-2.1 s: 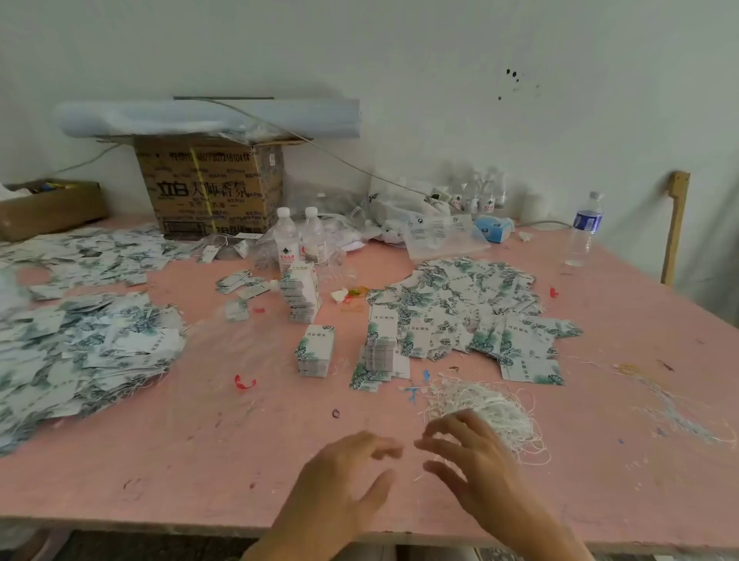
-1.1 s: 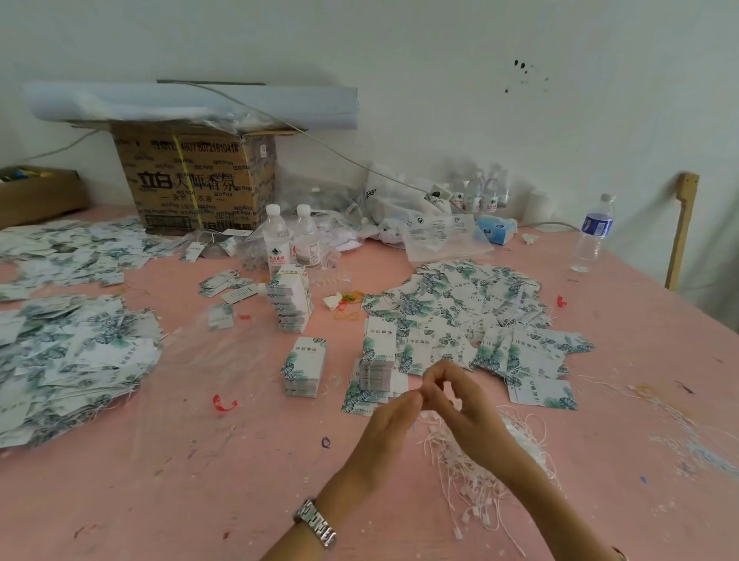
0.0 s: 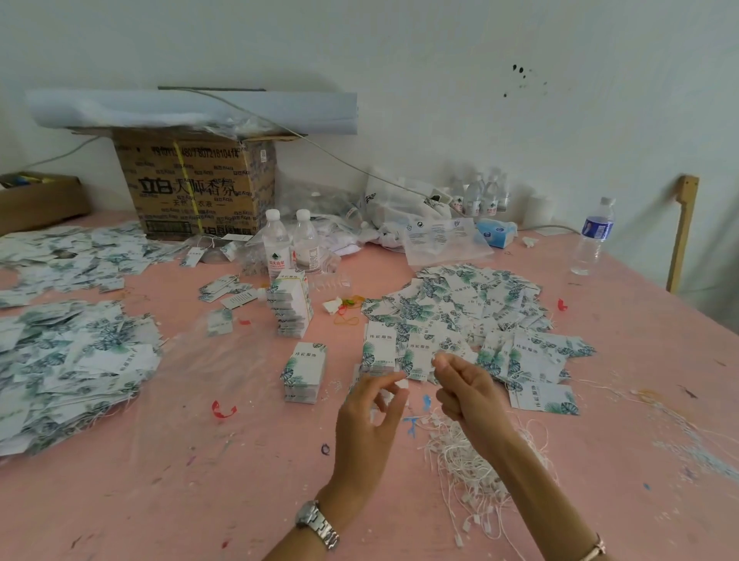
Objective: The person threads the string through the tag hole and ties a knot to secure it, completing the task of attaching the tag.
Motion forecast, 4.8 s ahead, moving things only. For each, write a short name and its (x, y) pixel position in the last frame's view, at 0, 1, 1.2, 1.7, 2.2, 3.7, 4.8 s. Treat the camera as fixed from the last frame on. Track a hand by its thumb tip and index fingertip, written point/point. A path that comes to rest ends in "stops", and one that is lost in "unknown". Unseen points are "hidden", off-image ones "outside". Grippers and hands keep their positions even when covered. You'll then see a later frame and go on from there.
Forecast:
long leaf-print paper tag: (380, 344) (380, 344) (380, 344) (375, 377) (414, 412) (401, 460) (405, 473)
thin white tag string: (420, 369) (416, 399) (417, 399) (424, 394) (426, 392) (396, 408) (392, 419)
left hand: (408, 391)/(408, 373) (401, 392)/(393, 366) (382, 393)/(372, 349) (375, 373)/(380, 363) (421, 448)/(419, 438) (393, 418)/(389, 394) (390, 421)/(388, 415)
right hand: (437, 359)/(437, 376) (415, 396)/(410, 403) (416, 397)/(414, 405) (423, 389)/(422, 398) (427, 389)/(422, 396) (408, 413)/(400, 419) (396, 417)/(393, 420)

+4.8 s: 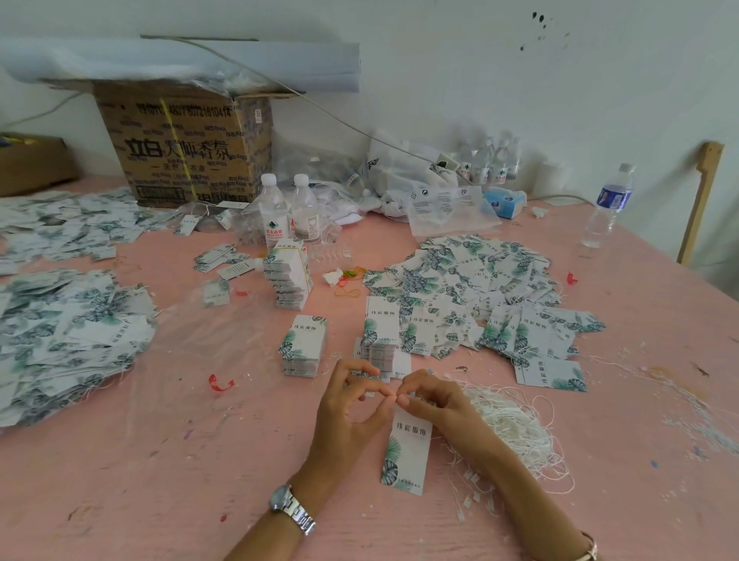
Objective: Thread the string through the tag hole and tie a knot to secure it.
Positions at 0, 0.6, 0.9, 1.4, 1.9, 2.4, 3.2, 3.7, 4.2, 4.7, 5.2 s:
short leaf-print paper tag: (304, 337) (304, 337) (306, 337) (294, 317) (396, 405) (401, 413) (405, 419) (410, 423) (396, 427) (378, 432) (385, 439)
thin white tag string: (395, 396) (399, 395) (398, 396) (401, 395) hidden hidden hidden (409, 384) (405, 384) (395, 390) (396, 384)
left hand: (393, 397)/(391, 391) (302, 335)/(287, 328) (292, 332)/(276, 328) (285, 324)/(285, 330) (380, 414)/(388, 414) (382, 418)/(389, 426) (391, 422)/(386, 448) (409, 391)/(401, 377) (387, 386)/(383, 389) (359, 376)/(361, 379) (390, 395)/(391, 382)
right hand: (399, 394)/(396, 396) (400, 396)/(403, 401) (400, 395)/(404, 401) (402, 394)/(406, 399) (412, 386)/(408, 386) (415, 385)/(411, 386) (417, 400)/(410, 396) (422, 406)/(411, 397) (426, 393)/(414, 369) (422, 382)/(423, 369) (419, 381)/(409, 367)

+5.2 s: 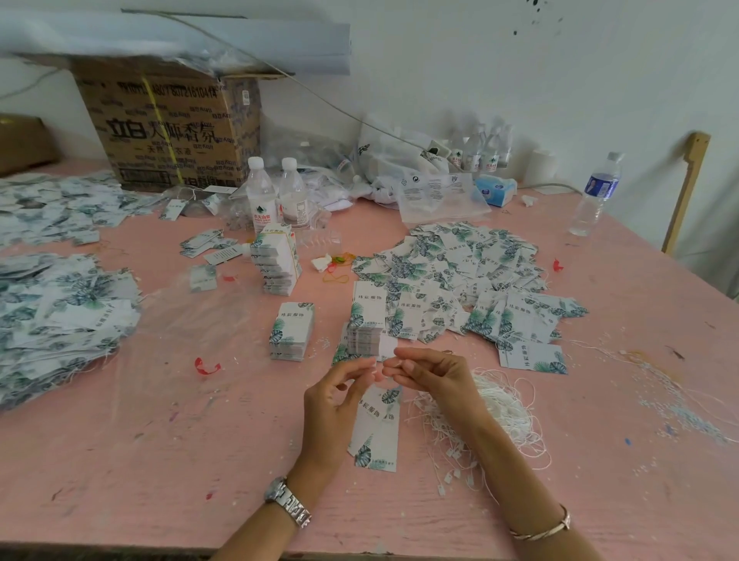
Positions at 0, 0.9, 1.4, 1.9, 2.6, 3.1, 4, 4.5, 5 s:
long leaf-print paper tag: (382, 433) (382, 442) (382, 442) (382, 442) (382, 442) (381, 442) (378, 445) (378, 445) (384, 450)
thin white tag string: (381, 367) (386, 379) (386, 380) (387, 382) (382, 386) (387, 378) (384, 384) (386, 379) (400, 369)
left hand: (374, 377)/(376, 364) (384, 383)/(380, 376) (383, 382)/(380, 378) (392, 388)/(387, 386) (385, 389)/(379, 390) (389, 380)/(385, 375) (387, 384)/(383, 385) (387, 381)/(384, 378) (372, 365)/(387, 365)
right hand: (403, 364)/(394, 350) (389, 375)/(387, 373) (387, 377)/(387, 376) (389, 378)/(387, 385) (384, 383)/(383, 385) (388, 374)/(384, 379) (388, 381)/(385, 383) (389, 377)/(384, 380) (414, 352)/(409, 355)

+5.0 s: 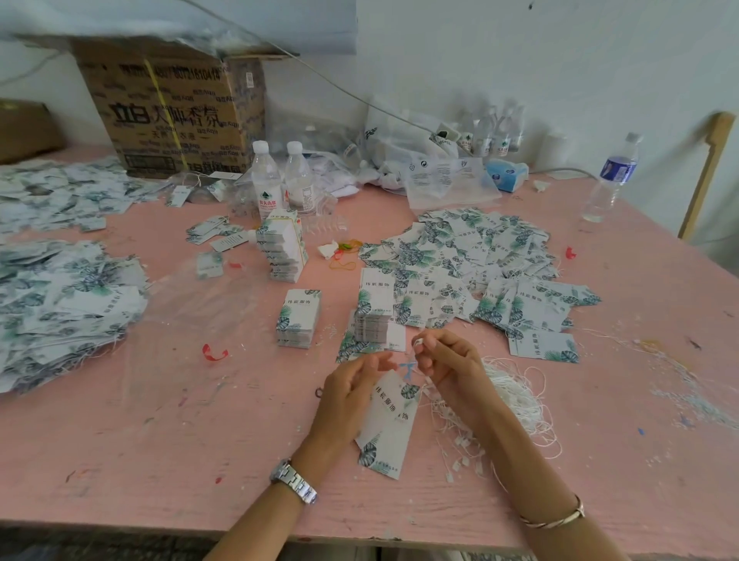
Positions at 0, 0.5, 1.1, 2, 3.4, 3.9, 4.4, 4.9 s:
long leaf-print paper tag: (393, 437) (399, 422) (385, 387) (392, 384) (415, 309) stops
short leaf-print paper tag: (380, 409) (397, 397) (376, 363) (381, 363) (416, 294) stops
thin white tag string: (409, 356) (430, 341) (402, 351) hidden hidden hidden hidden hidden
thin white tag string: hidden hidden hidden hidden hidden (387, 360) (384, 350) (417, 334)
left hand: (380, 353)/(395, 353) (394, 377)/(396, 361) (368, 353)/(364, 343) (375, 357)/(367, 345) (375, 355)/(374, 357) (373, 355)/(375, 356) (385, 360)/(396, 359) (369, 353)/(381, 358)
right hand: (423, 340)/(418, 342) (446, 327)/(442, 324) (405, 353)/(401, 353) (393, 383)/(406, 371) (419, 331)/(417, 331) (390, 353)/(390, 351) (374, 333)/(376, 334) (461, 304)/(462, 308)

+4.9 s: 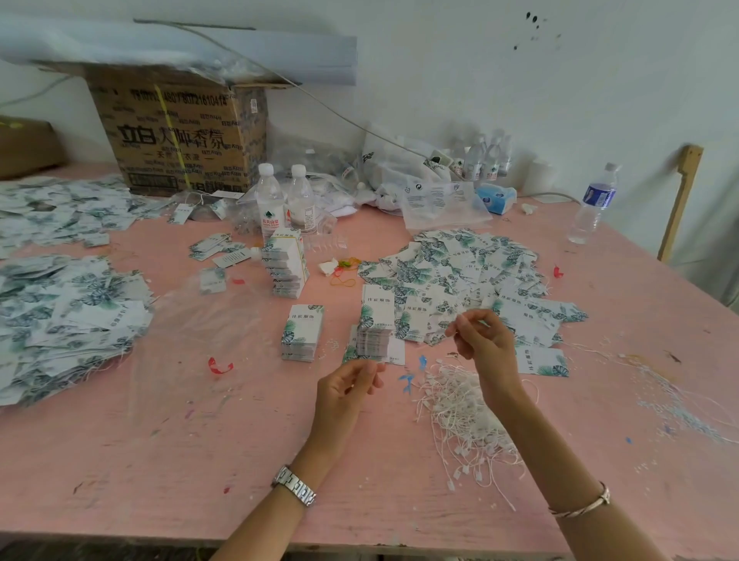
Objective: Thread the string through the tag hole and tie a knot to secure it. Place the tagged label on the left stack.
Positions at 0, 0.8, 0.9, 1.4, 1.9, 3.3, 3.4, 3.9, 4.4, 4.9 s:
long leaf-print paper tag: (376, 305) (376, 305) (376, 305) (376, 305) (376, 305) (391, 396) (388, 401) (395, 408) (394, 414) (385, 420)
thin white tag string: (418, 347) (373, 369) (374, 368) (381, 377) (398, 365) (394, 375) (391, 379) (395, 365) (394, 367) (394, 373)
left hand: (373, 365)/(384, 370) (381, 367)/(389, 395) (378, 365)/(385, 395) (377, 367)/(381, 396) (375, 334)/(375, 314) (376, 354)/(369, 347) (377, 359)/(373, 360) (387, 372)/(383, 370) (388, 376)/(388, 366) (389, 381)/(389, 373)
right hand: (459, 319)/(460, 322) (379, 361)/(371, 373) (378, 360)/(372, 376) (381, 379)/(385, 385) (400, 363)/(403, 372) (398, 372)/(397, 376) (394, 377)/(393, 378) (400, 370)/(396, 370) (399, 374)/(390, 372) (398, 378)/(391, 377)

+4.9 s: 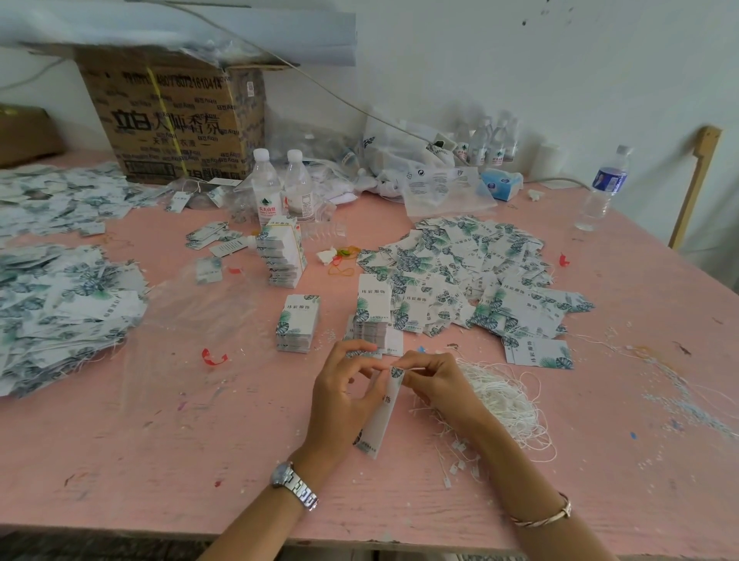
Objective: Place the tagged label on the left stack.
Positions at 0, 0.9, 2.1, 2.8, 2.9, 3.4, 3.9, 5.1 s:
long leaf-print paper tag: (380, 414) (380, 414) (388, 419) (388, 414) (388, 413) (397, 414) (396, 418) (402, 420)
short leaf-print paper tag: (298, 315) (298, 315) (298, 315) (308, 309) (338, 326) (389, 382) (390, 386) (390, 399)
left hand: (384, 374)/(385, 366) (381, 366)/(378, 362) (297, 300)/(266, 296) (296, 300)/(298, 314) (331, 316)/(336, 328) (380, 367)/(388, 373) (382, 370)/(390, 380) (396, 363)/(392, 358)
right hand: (394, 371)/(387, 369) (389, 371)/(387, 369) (387, 370)/(390, 376) (390, 364)/(391, 370) (390, 363)/(391, 369) (403, 360)/(401, 360) (401, 364)/(397, 362) (403, 367)/(396, 369)

